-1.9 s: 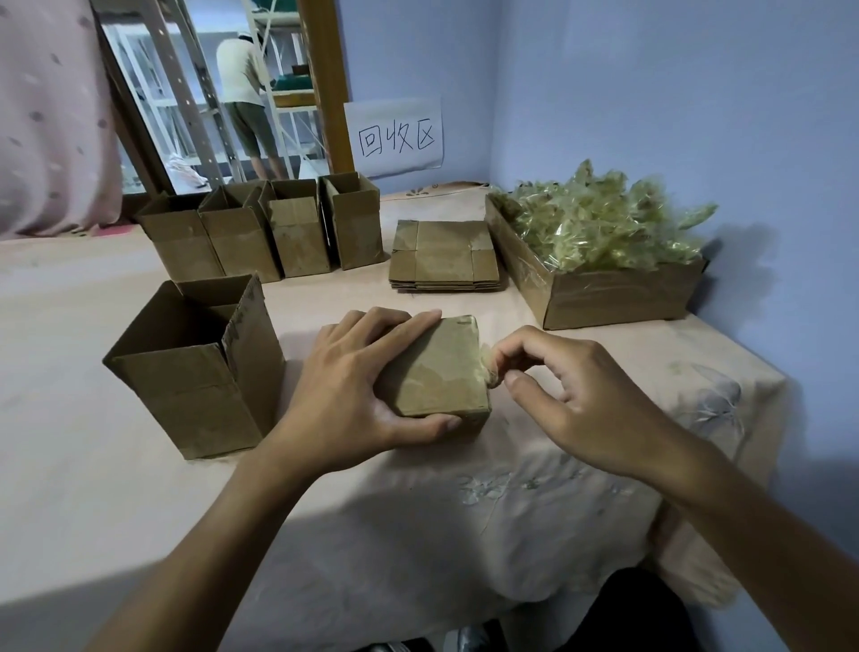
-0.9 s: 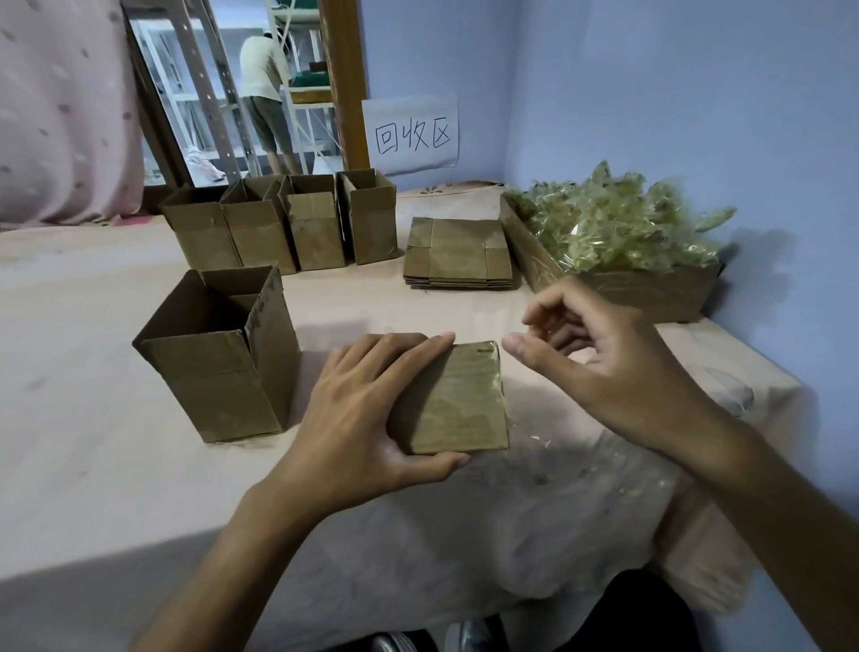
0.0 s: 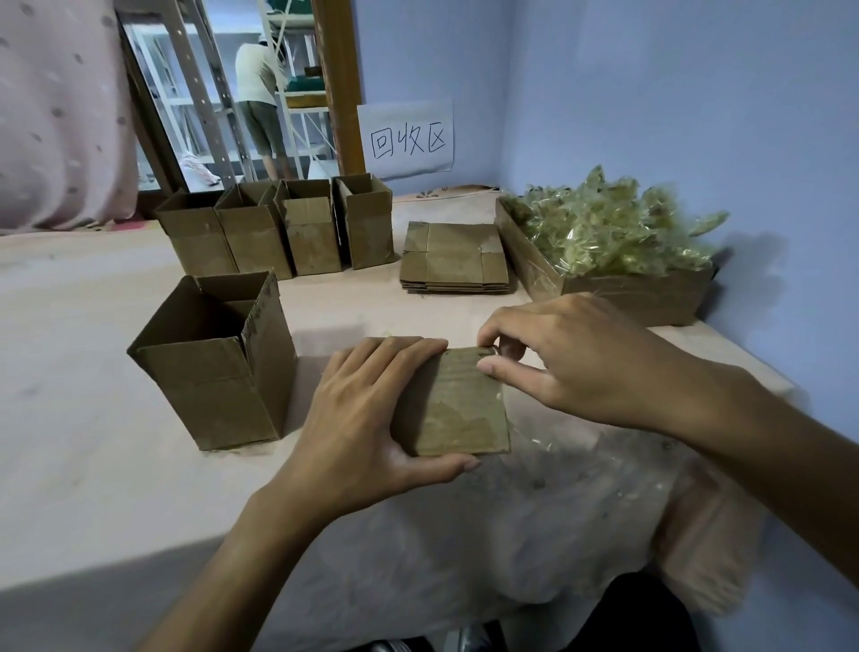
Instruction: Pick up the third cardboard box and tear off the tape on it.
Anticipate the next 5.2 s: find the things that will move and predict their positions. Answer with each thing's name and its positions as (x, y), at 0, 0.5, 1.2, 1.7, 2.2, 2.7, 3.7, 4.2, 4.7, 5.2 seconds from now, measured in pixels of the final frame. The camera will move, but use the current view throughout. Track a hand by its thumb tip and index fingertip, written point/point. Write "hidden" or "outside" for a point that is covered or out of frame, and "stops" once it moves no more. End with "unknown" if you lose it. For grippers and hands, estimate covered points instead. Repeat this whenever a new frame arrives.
small brown cardboard box: (451, 402) (455, 395) (452, 387) (450, 350) (445, 341) (442, 334) (448, 336) stops
clear yellowish packing tape: (502, 380) (509, 376) (504, 348) (498, 313) (500, 314) (494, 312) (495, 327) (495, 339) (495, 334) (492, 346)
left hand: (479, 463)/(443, 347) (483, 454)/(449, 338) (479, 440)/(451, 329) (470, 399)/(448, 299) (465, 387)/(438, 293) (459, 375)/(428, 284) (466, 379)/(441, 288) (463, 383)/(444, 288) (466, 379)/(443, 285) (463, 387)/(444, 292)
right hand: (476, 363)/(483, 346) (487, 351)/(484, 340) (480, 349)/(489, 336) (491, 289)/(492, 305) (507, 285)/(508, 299) (505, 318)/(509, 310) (495, 318)/(489, 306) (493, 326)/(495, 324) (497, 319)/(493, 305) (484, 328)/(496, 328)

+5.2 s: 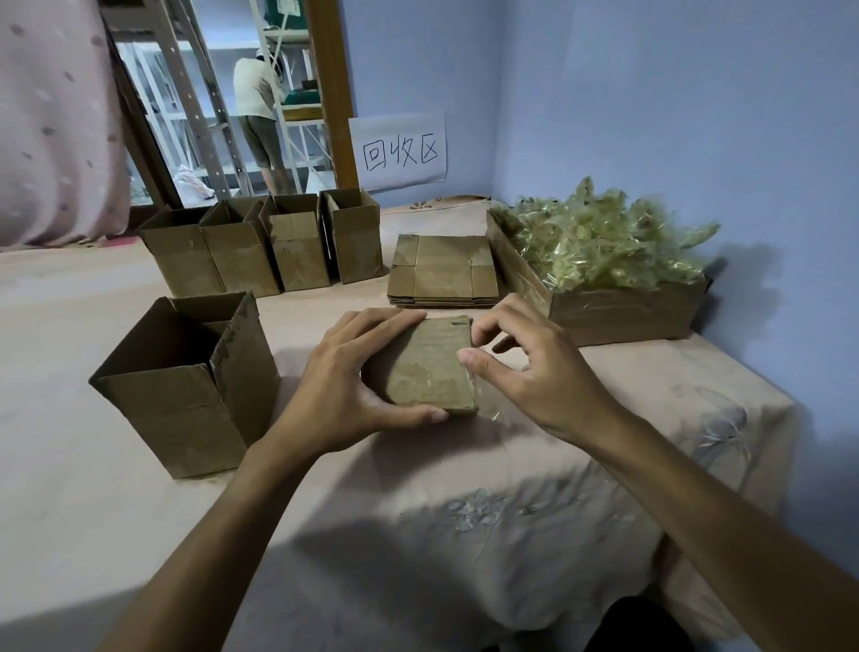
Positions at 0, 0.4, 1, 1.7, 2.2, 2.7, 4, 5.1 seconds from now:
clear yellowish packing tape: (472, 370) (474, 356) (480, 347) (473, 341) (481, 339) (473, 346) (475, 334) (473, 337)
left hand: (441, 414)/(423, 312) (447, 407)/(426, 307) (451, 404)/(430, 307) (452, 402)/(429, 305) stops
right hand: (463, 350)/(477, 350) (468, 345)/(484, 345) (476, 342)/(474, 343) (476, 338)/(467, 321) (477, 337)/(471, 320) (473, 336)/(474, 337) (479, 327)/(479, 324) (478, 334)/(479, 326)

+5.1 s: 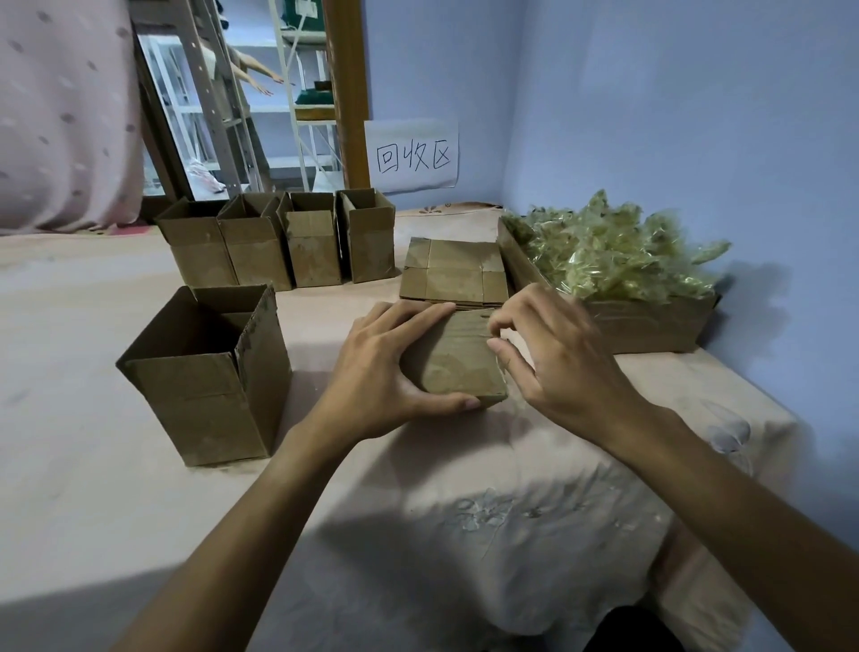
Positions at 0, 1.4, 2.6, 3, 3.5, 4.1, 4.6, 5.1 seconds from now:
small brown cardboard box: (454, 359) (450, 352) (411, 353) (380, 364) (345, 395) (343, 402) (343, 399) (341, 406)
clear yellowish packing tape: (493, 339) (480, 346) (458, 353) (420, 352) (341, 402) (342, 414) (342, 404) (339, 394)
left hand: (476, 398)/(452, 303) (472, 391)/(451, 297) (421, 400)/(396, 305) (387, 417)/(353, 323) (380, 436)/(316, 346) (372, 446)/(321, 367) (373, 446)/(314, 367) (371, 450)/(310, 366)
right hand: (498, 336)/(498, 328) (494, 339)/(487, 339) (462, 325)/(455, 327) (420, 320)/(416, 323) (333, 379)/(325, 378) (353, 395)/(351, 389) (353, 401)/(351, 393) (364, 386)/(353, 385)

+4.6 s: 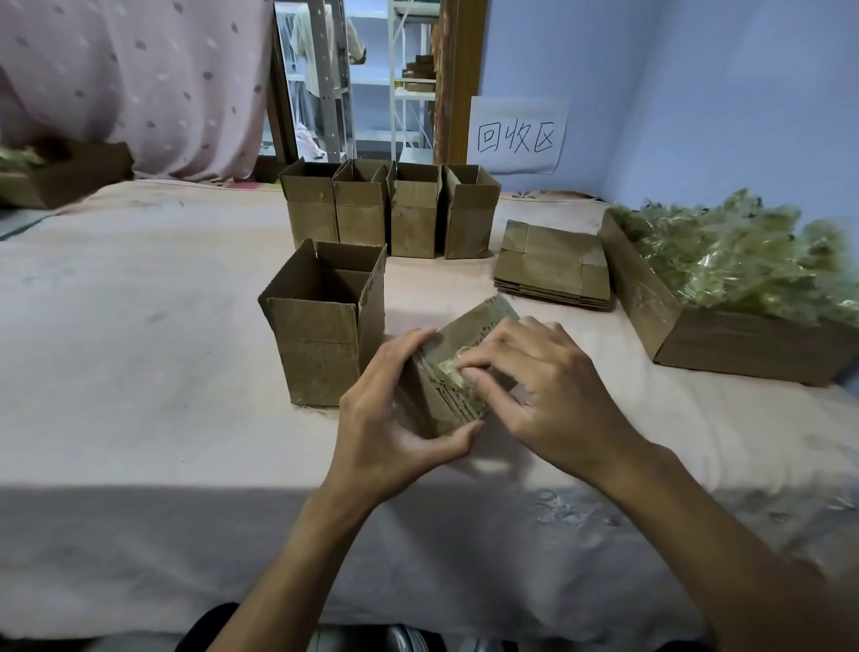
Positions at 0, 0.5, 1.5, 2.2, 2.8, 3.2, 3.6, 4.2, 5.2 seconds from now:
small brown cardboard box: (452, 367) (450, 373) (446, 381) (444, 397) (477, 390) (467, 376) (465, 372) (469, 366) (471, 375)
clear yellowish packing tape: (454, 371) (450, 361) (473, 341) (483, 325) (491, 311) (509, 330) (517, 353) (516, 358) (510, 372)
left hand: (476, 418)/(430, 331) (473, 421)/(426, 330) (470, 430)/(425, 340) (474, 435)/(426, 345) (489, 449)/(443, 351) (476, 433)/(431, 343) (476, 434)/(429, 342) (474, 422)/(431, 333) (495, 421)/(456, 318)
right hand: (467, 370)/(462, 362) (476, 358)/(464, 355) (462, 344)/(451, 320) (447, 336)/(451, 339) (498, 304)/(501, 311) (520, 323)/(506, 310) (530, 349)/(529, 329) (520, 376)/(520, 353) (518, 364)/(517, 374)

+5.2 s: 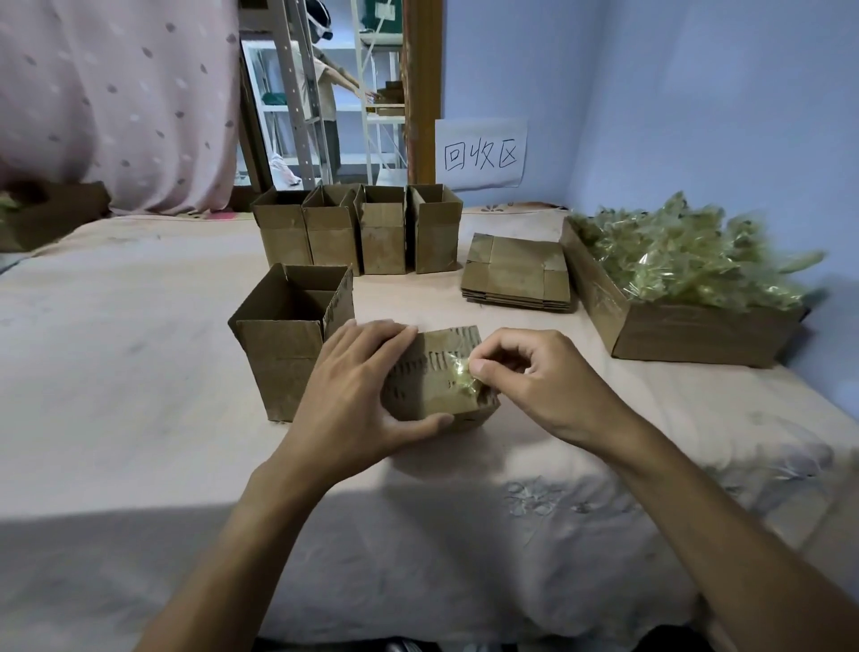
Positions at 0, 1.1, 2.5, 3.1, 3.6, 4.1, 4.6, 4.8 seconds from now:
clear yellowish packing tape: (464, 372) (458, 363) (483, 364) (485, 366) (482, 362) (482, 359) (475, 364) (474, 361)
left hand: (451, 417)/(415, 327) (454, 414)/(425, 331) (462, 406)/(427, 325) (461, 407)/(428, 327) (453, 397)/(428, 319) (452, 391)/(436, 322) stops
right hand: (472, 364)/(470, 374) (448, 370)/(474, 372) (473, 378)/(487, 338) (486, 369)/(480, 357) (482, 370)/(483, 363) (486, 374)/(491, 339) (474, 404)/(471, 375) (466, 405)/(473, 378)

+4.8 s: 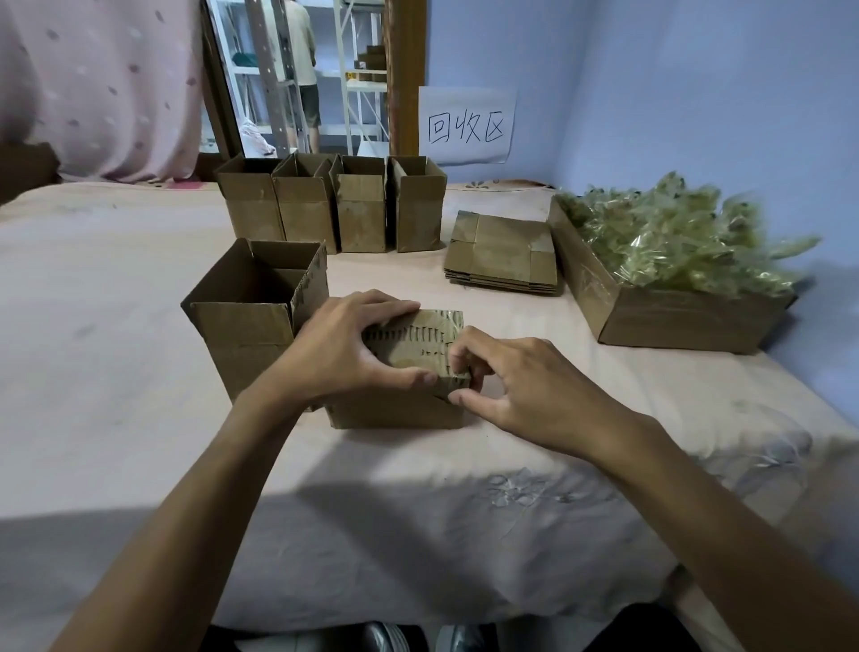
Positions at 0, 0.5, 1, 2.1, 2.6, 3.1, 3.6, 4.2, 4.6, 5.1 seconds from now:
small brown cardboard box: (404, 368) (405, 369) (407, 368) (413, 373) (412, 375) (411, 375) (425, 371) (440, 369) (424, 364) (426, 362)
clear yellowish packing tape: (458, 350) (459, 349) (468, 343) (475, 353) (473, 356) (474, 353) (492, 360) (480, 330) (459, 323) (464, 318)
left hand: (435, 377)/(418, 303) (434, 375)/(419, 304) (434, 373)/(419, 303) (434, 394)/(422, 313) (429, 396)/(417, 312) (431, 393)/(420, 311) (450, 390)/(442, 305) (468, 380)/(456, 302) (443, 371)/(437, 295) (448, 369)/(440, 293)
right hand: (448, 397)/(457, 368) (441, 396)/(466, 369) (453, 388)/(478, 386) (494, 356)/(502, 364) (495, 371)/(484, 364) (486, 369)/(484, 328) (500, 363)/(487, 344) (501, 331)/(486, 316) (469, 337)/(460, 306) (475, 327)/(463, 297)

